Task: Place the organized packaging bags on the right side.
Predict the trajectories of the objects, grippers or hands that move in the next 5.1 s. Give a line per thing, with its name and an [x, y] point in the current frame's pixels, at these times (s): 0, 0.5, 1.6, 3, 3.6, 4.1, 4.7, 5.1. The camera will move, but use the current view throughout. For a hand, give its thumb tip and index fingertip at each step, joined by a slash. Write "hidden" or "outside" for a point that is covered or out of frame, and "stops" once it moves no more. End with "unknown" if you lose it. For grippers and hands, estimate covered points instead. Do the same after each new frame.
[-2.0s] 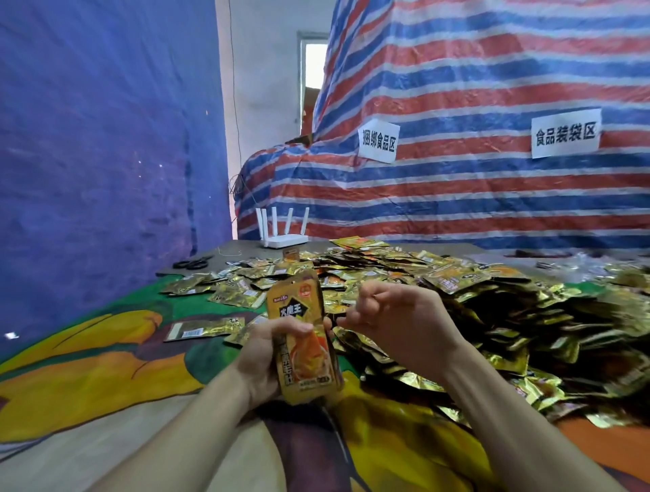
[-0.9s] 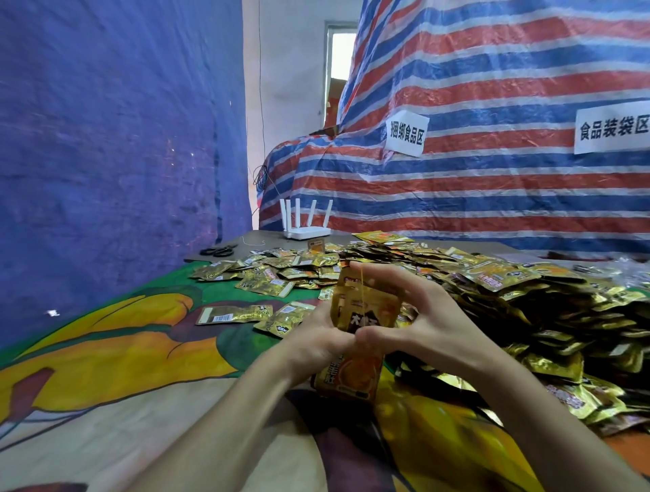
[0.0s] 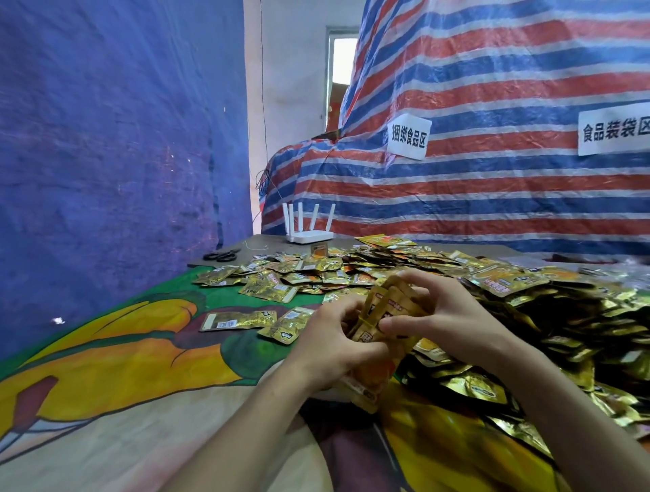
stack of gold and orange snack packets: [381, 340] [383, 312] hidden hidden hidden hidden hidden hidden
stack of gold snack packets: hidden hidden [293, 319] [250, 288] [238, 286] [249, 287] [333, 330] [347, 328]
left hand: [396, 348]/[387, 314] [364, 284]/[366, 312] [313, 329]/[257, 313] [265, 309]/[233, 302] [247, 304]/[220, 297] [271, 296]/[263, 291] [322, 331]/[327, 318] [345, 335]/[339, 309]
right hand: [381, 326]/[378, 291] [383, 293]/[389, 272] [360, 281]/[365, 279] [293, 264]/[287, 262] [272, 301]/[284, 286] [307, 251]/[302, 252] [356, 297]/[348, 287] [368, 286]/[334, 301]

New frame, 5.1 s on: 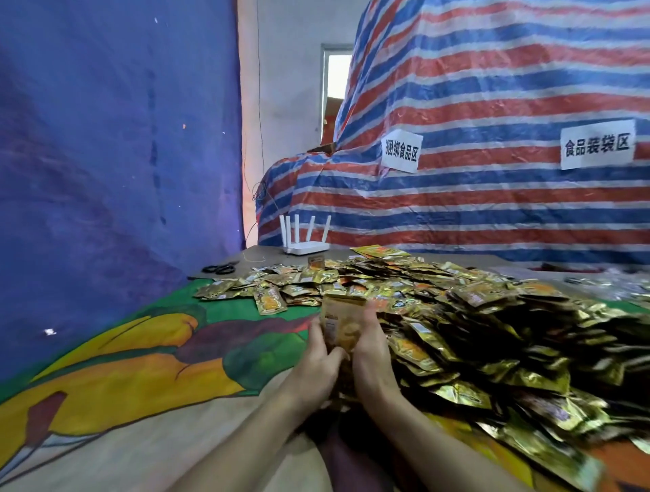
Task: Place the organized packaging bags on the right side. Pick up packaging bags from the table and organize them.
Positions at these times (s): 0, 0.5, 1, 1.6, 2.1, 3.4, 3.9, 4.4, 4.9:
stack of gold snack packets: [343, 340] [344, 346] [373, 339] [371, 352] [377, 355] [369, 346] [329, 342] [322, 337] [329, 340]
thin yellow rubber band: hidden hidden hidden hidden hidden [471, 332] [357, 328] [363, 335] [376, 326]
left hand: [342, 347]/[336, 322] [354, 361]/[360, 350] [394, 345]/[402, 339] [395, 368]/[403, 357] [397, 369]/[407, 361] [393, 352]/[405, 337] [352, 345]/[357, 340] [341, 336]/[352, 306] [348, 338]/[365, 328]
right hand: [363, 300]/[331, 314] [351, 322]/[329, 342] [401, 333]/[405, 319] outside outside [470, 314]/[465, 322] [356, 313]/[355, 316] [367, 329]/[365, 337] [365, 325]/[357, 289]

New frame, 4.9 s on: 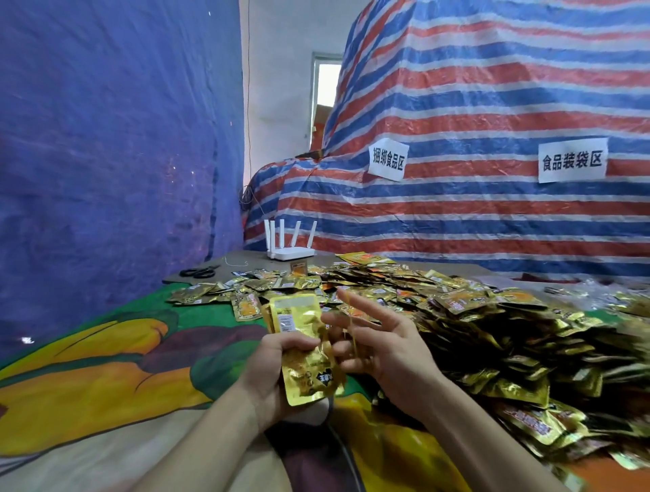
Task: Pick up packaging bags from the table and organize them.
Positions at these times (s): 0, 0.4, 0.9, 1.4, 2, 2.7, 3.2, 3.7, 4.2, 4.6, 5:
stack of gold snack packets: [303, 348] [270, 331] [303, 326] [304, 338] [400, 314] hidden hidden hidden hidden hidden hidden
stack of gold snack packets: hidden hidden hidden hidden hidden hidden hidden hidden [261, 306] [274, 338] [282, 344]
thin yellow rubber band: [352, 333] [325, 331] [318, 336] hidden hidden hidden hidden hidden hidden hidden hidden
left hand: [323, 345]/[340, 335] [287, 321]/[296, 308] [323, 324]/[333, 322] [319, 328]/[337, 313] [313, 330]/[324, 337] [267, 311]/[266, 296] [268, 306]/[270, 295] [256, 293]/[260, 284] [251, 301]/[257, 259] [248, 333]/[272, 294] [260, 334]/[293, 311]
right hand: [341, 332]/[334, 293] [305, 356]/[319, 309] [293, 360]/[317, 312] [312, 347]/[327, 318] [400, 296]/[400, 303] [351, 283]/[358, 284] [351, 307]/[362, 300] [354, 304]/[366, 298] [342, 299]/[357, 286] [353, 299]/[353, 286] [355, 283]/[358, 281]

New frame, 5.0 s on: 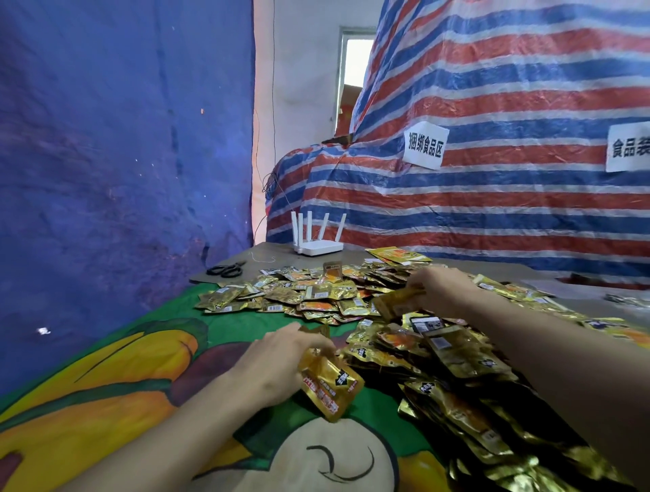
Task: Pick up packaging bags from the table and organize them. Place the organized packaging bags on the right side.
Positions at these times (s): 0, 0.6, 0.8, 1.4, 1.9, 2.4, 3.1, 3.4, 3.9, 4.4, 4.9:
stack of gold snack packets: [328, 377] [310, 363] [318, 363] [377, 370] [367, 371] [383, 400] [400, 386] [456, 420] [537, 454] [532, 464] [481, 456]
left hand: [301, 363]/[340, 337] [319, 360]/[307, 363] [327, 361]/[312, 365] [354, 374]/[347, 363] [357, 397]/[340, 332] [398, 419]/[370, 360] [402, 413]/[399, 378] [486, 456]/[475, 410] outside/[560, 452] outside/[554, 467] outside/[524, 466]
right hand: [407, 299]/[410, 297] [390, 295]/[391, 289] [412, 315]/[403, 311] [402, 364]/[402, 350] [389, 367]/[380, 343] [400, 412]/[384, 355] [406, 401]/[399, 366] [531, 440]/[527, 404] outside outside [635, 462]/[637, 473]

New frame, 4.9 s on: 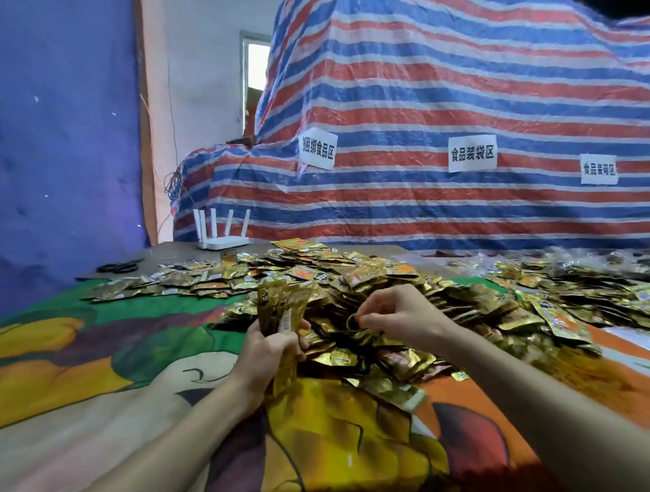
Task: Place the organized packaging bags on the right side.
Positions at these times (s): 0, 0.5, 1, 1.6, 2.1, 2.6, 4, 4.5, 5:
stack of gold snack packets: [282, 333] [251, 335] [246, 334] [255, 330] [224, 312] [229, 310] [331, 280] [341, 282] [341, 282]
thin yellow rubber band: [352, 324] [273, 313] [285, 326] [301, 313] [252, 319] hidden hidden hidden hidden
left hand: [299, 349]/[309, 336] [263, 343]/[274, 327] [257, 340]/[281, 312] [255, 335]/[283, 314] [231, 316]/[244, 295] [240, 305]/[252, 298] [262, 307]/[288, 312] [227, 271]/[232, 275] [195, 296]/[202, 272]
right hand: [360, 320]/[356, 322] [281, 308]/[275, 302] [284, 325]/[285, 325] [295, 303]/[286, 278] [242, 341]/[251, 302] [229, 354]/[248, 304] [331, 273]/[339, 276] [292, 256]/[301, 254] [237, 286]/[237, 269]

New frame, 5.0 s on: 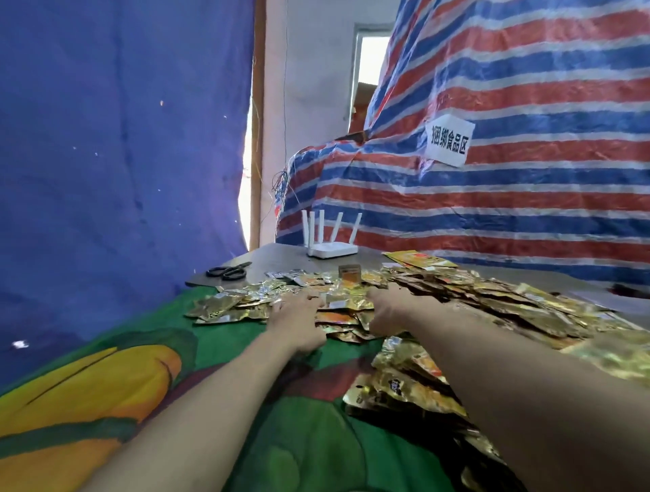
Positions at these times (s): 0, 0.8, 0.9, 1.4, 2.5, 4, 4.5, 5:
stack of gold snack packets: hidden [348, 305] [350, 307] [417, 307] [398, 432] outside outside outside
left hand: [317, 336]/[324, 298] [331, 306]/[330, 299] [326, 296]/[322, 289] [313, 315]/[311, 312] [314, 342]/[302, 367] outside/[536, 487] outside outside
right hand: [374, 328]/[369, 299] [397, 307]/[388, 308] [402, 296]/[394, 301] [451, 260]/[442, 256] [444, 371]/[435, 370] outside/[539, 423] outside/[530, 467] outside

